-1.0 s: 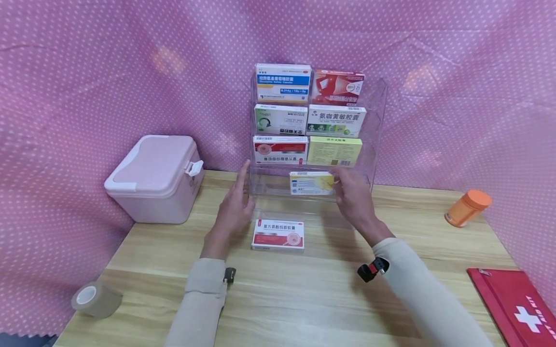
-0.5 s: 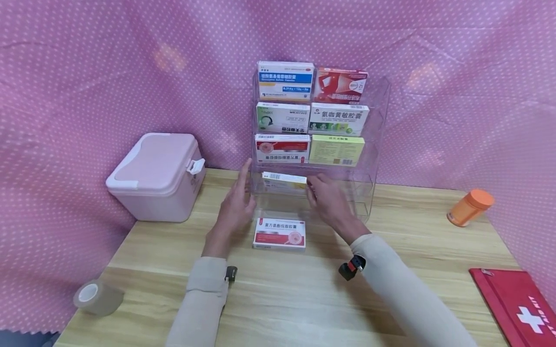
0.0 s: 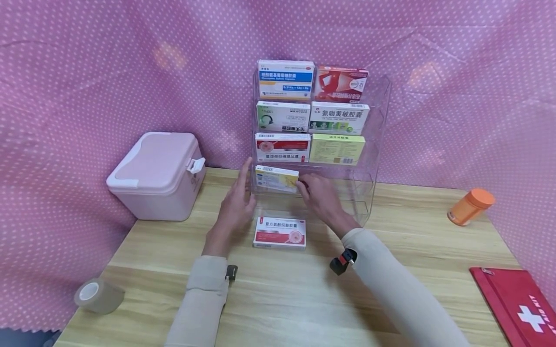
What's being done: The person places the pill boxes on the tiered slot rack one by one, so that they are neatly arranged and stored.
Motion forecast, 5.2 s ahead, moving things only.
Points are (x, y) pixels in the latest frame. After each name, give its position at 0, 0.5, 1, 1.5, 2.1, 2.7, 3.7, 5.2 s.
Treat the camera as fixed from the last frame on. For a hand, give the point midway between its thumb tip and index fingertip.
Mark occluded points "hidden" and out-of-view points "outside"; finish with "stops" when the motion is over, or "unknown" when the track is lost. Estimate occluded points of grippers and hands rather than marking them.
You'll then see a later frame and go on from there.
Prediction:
red and white pill box: (280, 232) (280, 232) (279, 233) (284, 235) (288, 239) (290, 248) (303, 228) (342, 175)
right hand: (292, 182) (303, 195) (292, 226) (301, 229) (304, 239) (306, 239) (319, 221) (360, 175)

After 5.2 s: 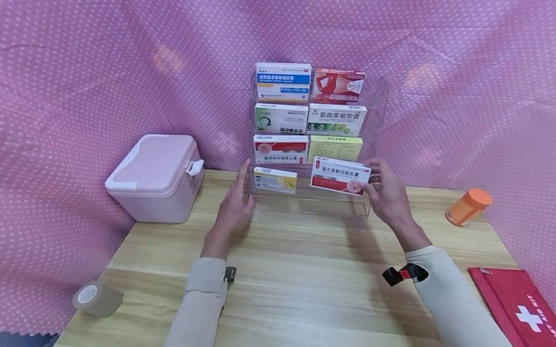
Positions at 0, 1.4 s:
red and white pill box: (340, 176) (324, 181)
right hand: (358, 176) (344, 177)

